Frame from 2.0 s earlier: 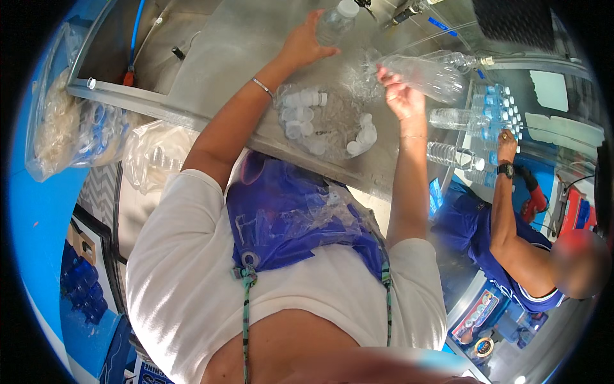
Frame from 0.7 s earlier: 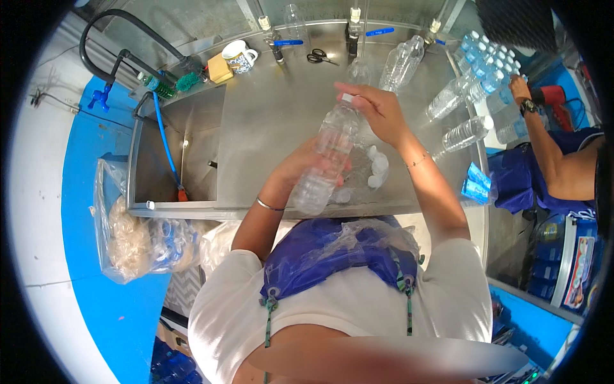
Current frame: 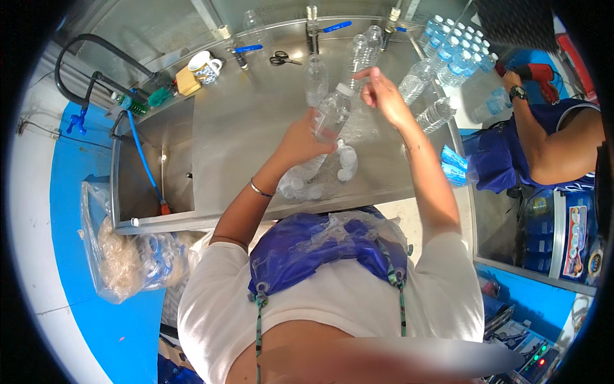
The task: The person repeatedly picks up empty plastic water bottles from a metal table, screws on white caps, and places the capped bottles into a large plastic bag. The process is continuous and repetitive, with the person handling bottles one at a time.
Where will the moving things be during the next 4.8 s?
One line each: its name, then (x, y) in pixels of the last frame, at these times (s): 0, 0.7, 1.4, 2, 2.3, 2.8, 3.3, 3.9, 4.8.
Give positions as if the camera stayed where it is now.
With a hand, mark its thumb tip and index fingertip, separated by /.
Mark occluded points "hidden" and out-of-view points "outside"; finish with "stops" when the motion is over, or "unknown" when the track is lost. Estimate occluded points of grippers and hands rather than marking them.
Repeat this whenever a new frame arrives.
clear bottle with white cap: (332, 113) (432, 115) (409, 91) (428, 115) (446, 108) hidden hidden hidden hidden
clear bottle with white cap: (436, 115) (453, 135) (439, 92) (446, 85) stops
left hand: (333, 146)/(320, 115) (420, 139)/(417, 102) (400, 114)/(388, 87) (419, 139)/(412, 104) (394, 130)/(391, 111) (357, 172)/(364, 169) (245, 268)/(246, 269) (246, 252)/(237, 251) (240, 254)/(238, 256)
right hand: (369, 72)/(355, 82) (468, 109)/(477, 112) (444, 71)/(445, 63) (441, 88)/(444, 91) (461, 84)/(469, 87) (348, 63)/(335, 46) (216, 260)/(215, 260) (251, 236)/(251, 233) (269, 249)/(264, 248)

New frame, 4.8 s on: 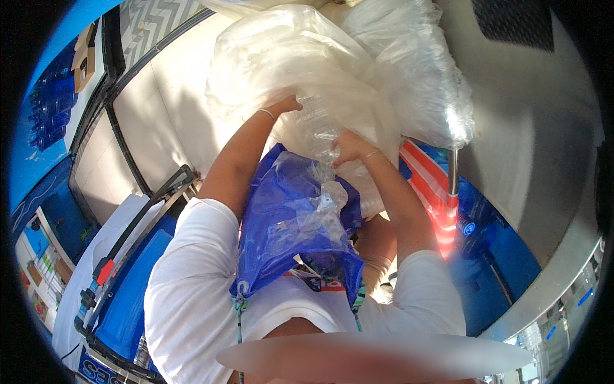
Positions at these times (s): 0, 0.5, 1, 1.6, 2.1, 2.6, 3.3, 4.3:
clear plastic bottle: hidden hidden hidden hidden (509, 344) (497, 367) (477, 369) (499, 356)
left hand: (305, 101)/(294, 89) (318, 88)/(313, 82) (293, 127)/(307, 136) unknown
right hand: (338, 169)/(333, 150) (352, 92)/(337, 92) (339, 138)/(314, 141) unknown

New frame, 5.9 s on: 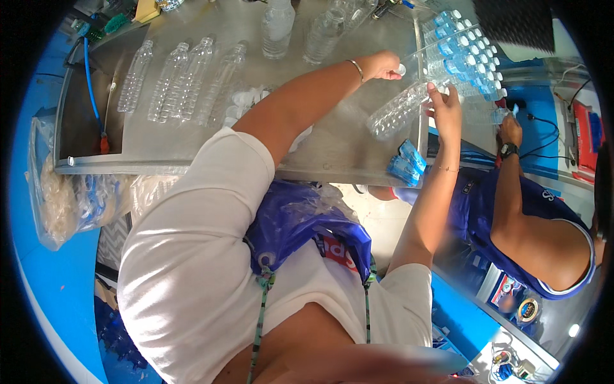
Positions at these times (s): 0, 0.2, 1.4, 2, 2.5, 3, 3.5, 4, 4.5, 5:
clear plastic bottle: (277, 29) (277, 29) (277, 29) (282, 21) (279, 57) (277, 61) (241, 70) (281, 55) (230, 36) (228, 36)
clear plastic bottle: (401, 108) (404, 81) (390, 56) stops
clear plastic bottle: (221, 84) (221, 84) (221, 84) (221, 84) (221, 84) (249, 26) (284, 16) (265, 23) (279, 13) (317, 41)
white bottle cap: (400, 69) (389, 61) (338, 9) stops
white bottle cap: hidden hidden hidden (305, 79) (283, 33) (307, 37) (300, 38) (294, 39) (240, 17) (238, 17)
left hand: (399, 64)/(403, 69) (386, 57)/(391, 58) (292, 27)/outside (284, 50)/(266, 13) (274, 82)/(258, 37) (251, 54)/(240, 29) (281, 42)/(278, 10) (278, 84)/(264, 48) (241, 58)/(217, 37) (240, 59)/(221, 38)
right hand: (430, 82)/(431, 85) (413, 69)/(435, 65) (279, 99)/(277, 89) (304, 78)/(299, 72) (285, 29)/(277, 27) (308, 45)/(301, 29) (255, 61)/(248, 40) (274, 20)/outside (275, 6)/outside (305, 31)/(284, 43)

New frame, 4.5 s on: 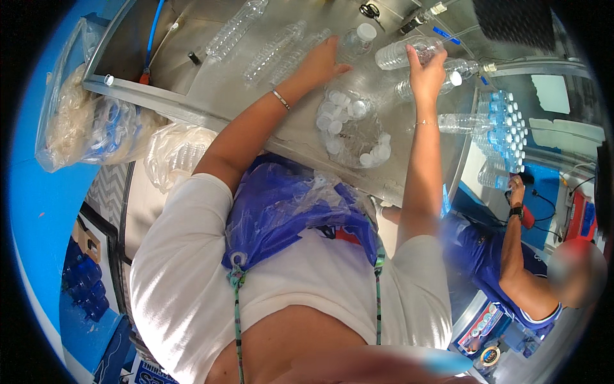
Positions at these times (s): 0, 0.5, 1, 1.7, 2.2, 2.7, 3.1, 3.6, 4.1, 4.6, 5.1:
clear plastic bottle: (354, 44) (354, 44) (356, 43) (374, 116) (378, 125) (404, 131) (433, 143) (472, 149) (489, 163) hidden hidden
clear plastic bottle: (435, 84) (435, 84) (435, 84) (435, 84) (435, 84) (435, 84) (435, 84) (442, 80) (427, 143) (405, 148) (400, 154)
clear plastic bottle: (409, 53) (413, 84) (402, 67) (403, 62) stops
white bottle cap: (456, 79) (456, 79) (456, 79) (456, 79) (456, 79) (456, 79) (456, 79) (450, 74) (468, 107) (460, 119) (458, 132)
white bottle cap: (366, 33) (366, 32) (366, 31) (427, 76) (436, 104) (440, 121) (468, 147) hidden hidden hidden hidden
left hand: (351, 68)/(335, 36) (351, 69)/(339, 40) (357, 70)/(338, 36) (374, 130)/(388, 119) (374, 148)/(389, 132) (383, 155)/(392, 130) (421, 138)/(417, 94) (426, 102)/(419, 70) (414, 146)/(420, 126) (391, 155)/(411, 146) (394, 163)/(405, 149)
right hand: (408, 45)/(432, 48) (407, 71)/(383, 71) (401, 58)/(423, 58) (438, 80)/(429, 59) (445, 94)/(432, 93) (451, 106)/(439, 114) (467, 137)/(468, 142) (494, 140)/(507, 148) (473, 107)/(466, 88) (460, 102)/(448, 97) (462, 117)/(444, 108)

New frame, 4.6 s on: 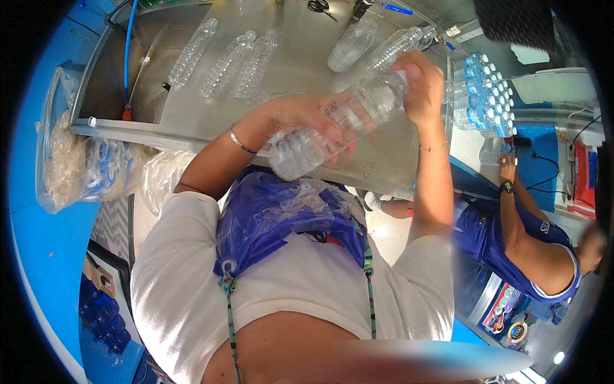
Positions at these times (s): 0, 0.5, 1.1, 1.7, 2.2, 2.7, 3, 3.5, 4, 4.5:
clear plastic bottle: (338, 125) (340, 133) (411, 117) (458, 111) (457, 113) hidden hidden hidden hidden hidden
clear plastic bottle: (192, 53) (192, 53) (192, 53) (192, 53) (192, 53) (192, 53) (200, 46) (282, 23) (274, 25) (274, 25)
clear plastic bottle: (227, 66) (227, 66) (227, 66) (233, 55) (243, 49) (279, 9) (276, 18) hidden hidden hidden
clear plastic bottle: (255, 65) (255, 65) (255, 65) (255, 65) (260, 56) (298, 7) (311, 37) stops
white bottle cap: (402, 79) (406, 94) (448, 116) (490, 111) hidden hidden hidden hidden hidden hidden
white bottle cap: hidden hidden hidden hidden hidden hidden hidden hidden (342, 133) (369, 141)
clear bag of white caps: (302, 127) (302, 127) (302, 127) (302, 127) (302, 127) (302, 127) (302, 127) (302, 127) (308, 126) (323, 125)
left hand: (335, 137)/(368, 126) (343, 145)/(364, 130) (328, 95)/(329, 66) (230, 58)/(222, 42) (244, 64)/(231, 47) (267, 26)/(252, 6) (206, 56)/(190, 47) (316, 50)/(293, 27) (284, 112)/(273, 94) (288, 107)/(285, 92)
right hand: (404, 64)/(393, 63) (411, 79)/(395, 77) (436, 105)/(443, 111) (474, 103)/(483, 107) (260, 58)/(283, 46) (299, 30)/(327, 13) (302, 87)/(306, 73) (328, 140)/(330, 128) (341, 139)/(352, 121) (362, 149)/(371, 135)

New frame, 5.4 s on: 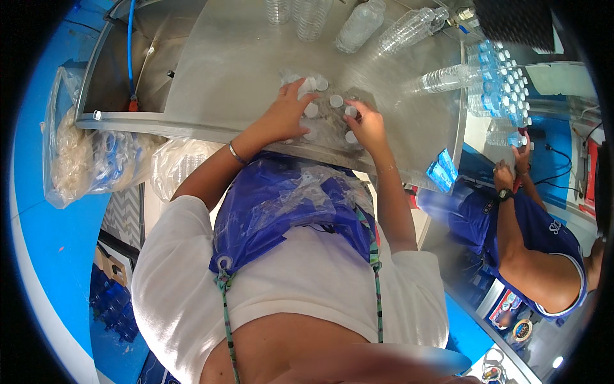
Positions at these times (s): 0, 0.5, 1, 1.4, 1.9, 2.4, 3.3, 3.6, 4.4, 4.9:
clear plastic bottle: (360, 26) (360, 26) (360, 26) (361, 24) (368, 23) (342, 11) (352, 17) (314, 16) (319, 10) (319, 10)
clear plastic bottle: (311, 18) (311, 18) (311, 18) (311, 18) (311, 18) hidden hidden outside (354, 17) (356, 47)
white bottle cap: (351, 111) (360, 115) (359, 118) (359, 116) (367, 53) (361, 27) (370, 4) (323, 2) outside outside
left hand: (304, 128)/(318, 95) (312, 110)/(319, 83) (321, 56)/(323, 32) (353, 52)/(342, 18) (357, 50)/(345, 15) (337, 40)/(320, 6) (345, 48)/(334, 13) (317, 45)/(294, 16) (292, 17)/outside (275, 3)/outside
right hand: (345, 117)/(346, 101) (356, 121)/(357, 105) (354, 123)/(356, 107) (356, 121)/(357, 105) (368, 52)/(365, 46) (364, 25)/(354, 20) (363, 6)/outside outside (365, 18)/(382, 3) (366, 30)/(352, 36)

